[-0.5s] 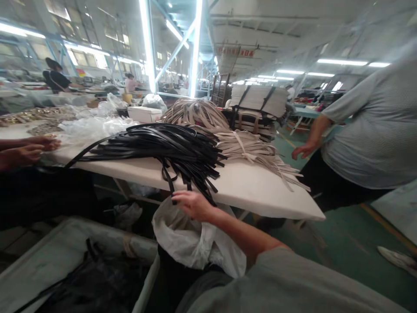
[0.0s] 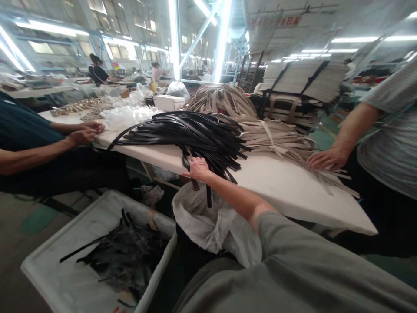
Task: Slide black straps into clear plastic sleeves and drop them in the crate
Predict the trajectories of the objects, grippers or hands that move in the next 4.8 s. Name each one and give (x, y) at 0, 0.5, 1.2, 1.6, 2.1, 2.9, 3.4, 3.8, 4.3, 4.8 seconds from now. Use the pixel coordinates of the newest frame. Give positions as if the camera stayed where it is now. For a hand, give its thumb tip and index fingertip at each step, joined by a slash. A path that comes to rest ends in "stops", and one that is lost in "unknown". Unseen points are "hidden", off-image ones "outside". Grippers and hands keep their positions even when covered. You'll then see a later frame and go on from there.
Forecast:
black strap: (187, 163) (177, 189) (175, 242) (178, 249) (166, 263) (230, 195) (214, 208) (225, 223) (202, 218) (175, 275)
black strap: hidden (200, 177) (175, 242) (178, 249) (166, 263) (229, 195) (214, 208) (225, 223) (205, 218) (175, 275)
right hand: (184, 172)/(191, 165) (184, 200)/(190, 196) (214, 251)/(214, 255) (231, 268)/(231, 268) (189, 264)/(196, 270) (219, 212)/(217, 221) (208, 211)/(209, 216) (209, 208)/(211, 208) (207, 222)/(207, 225) (191, 254)/(186, 260)

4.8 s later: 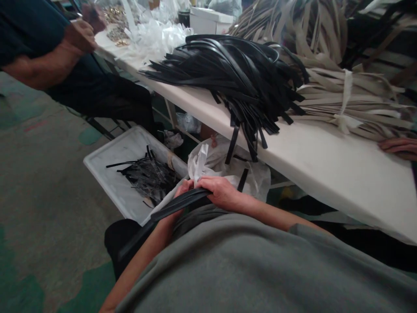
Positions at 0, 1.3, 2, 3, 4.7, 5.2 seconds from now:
black strap: (186, 200) (169, 144) (153, 188) (147, 190) hidden (155, 190)
black strap: (186, 200) (178, 165) (206, 175) (207, 176) hidden (208, 178)
clear plastic sleeve: (199, 165) (153, 179) (153, 206) (159, 199) hidden (133, 193)
right hand: (202, 191)/(197, 194) (153, 130)/(149, 132) (147, 200)/(156, 198) (155, 194)/(160, 194) unknown

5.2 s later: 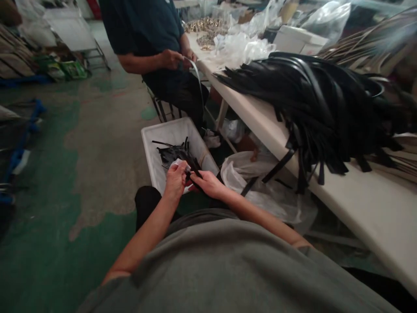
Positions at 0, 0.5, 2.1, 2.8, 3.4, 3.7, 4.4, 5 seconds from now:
black strap: (197, 174) (198, 175) (198, 168) (195, 168) (198, 175) (198, 170) (198, 181) (184, 181)
black strap: (249, 185) (247, 186) hidden hidden hidden hidden hidden (220, 205)
clear plastic sleeve: (180, 168) (172, 167) (183, 167) (178, 170) (178, 172) (187, 175) (192, 172) (187, 185)
left hand: (186, 160)/(184, 165) (168, 160)/(169, 162) (195, 168)/(195, 171) (193, 172)/(190, 176) (188, 171)/(183, 176) (195, 173)/(193, 175) unknown
right hand: (189, 174)/(188, 182) (202, 180)/(205, 188) (198, 176)/(194, 165) (200, 175)/(195, 166) (206, 182)/(199, 172) (202, 178)/(198, 166) (205, 180)/(196, 179) (214, 209)/(212, 210)

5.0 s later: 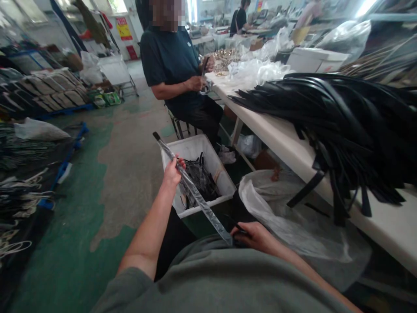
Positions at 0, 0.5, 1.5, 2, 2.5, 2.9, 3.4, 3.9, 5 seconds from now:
black strap: (201, 202) (214, 239) (223, 227) (204, 177) hidden hidden hidden hidden hidden
black strap: (240, 232) (241, 164) (292, 244) (236, 203) (280, 205) (274, 214) (343, 224) (283, 225) (267, 219)
clear plastic sleeve: (203, 206) (214, 239) (219, 230) (208, 183) hidden hidden hidden hidden hidden
clear plastic sleeve: hidden hidden hidden hidden hidden hidden (308, 217) (272, 208) (237, 193)
left hand: (176, 160)/(179, 156) (215, 203)/(219, 205) (203, 215)/(203, 216) (172, 157)/(169, 154) (202, 208)/(201, 204) (206, 208)/(203, 205) (267, 216)/(271, 228) (265, 200)/(261, 203) (241, 204)/(238, 201)
right hand: (233, 236)/(231, 237) (231, 178)/(222, 173) (261, 209)/(252, 206) (243, 206)/(236, 200) (277, 215)/(281, 217) (284, 222)/(283, 224) (318, 214)/(309, 221) (286, 234)/(285, 243) (237, 184)/(237, 189)

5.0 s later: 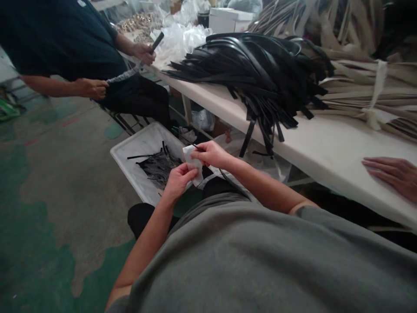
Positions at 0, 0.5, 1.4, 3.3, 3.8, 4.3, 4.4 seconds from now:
black strap: (222, 172) (184, 154) (172, 169) hidden (182, 171) (193, 175) (191, 173)
clear plastic sleeve: (193, 163) (184, 167) (152, 164) hidden hidden (158, 174) (158, 177)
left hand: (198, 170)/(196, 169) (189, 173)/(190, 176) (150, 159)/(152, 162) unknown
right hand: (190, 154)/(193, 158) (178, 156)/(181, 161) (172, 181)/(182, 192) (189, 177)/(177, 162) (186, 180)/(177, 166) (220, 202)/(200, 189) (214, 190)/(200, 178)

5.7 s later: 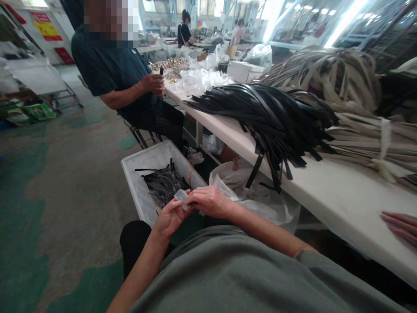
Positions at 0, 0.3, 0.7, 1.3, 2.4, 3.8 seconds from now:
black strap: (193, 204) (189, 217) (174, 230) (188, 185) hidden hidden
clear plastic sleeve: (182, 198) (182, 210) (174, 230) (185, 220) hidden hidden
left hand: (181, 199)/(183, 193) (149, 175)/(158, 171) (156, 173)/(159, 169) (194, 195)/(198, 190) (170, 209)/(163, 183) (139, 184)/(136, 174)
right hand: (189, 207)/(186, 208) (208, 228)/(206, 229) (198, 212)/(195, 216) (186, 187)/(178, 191) (201, 204)/(198, 175) (201, 210)/(194, 209)

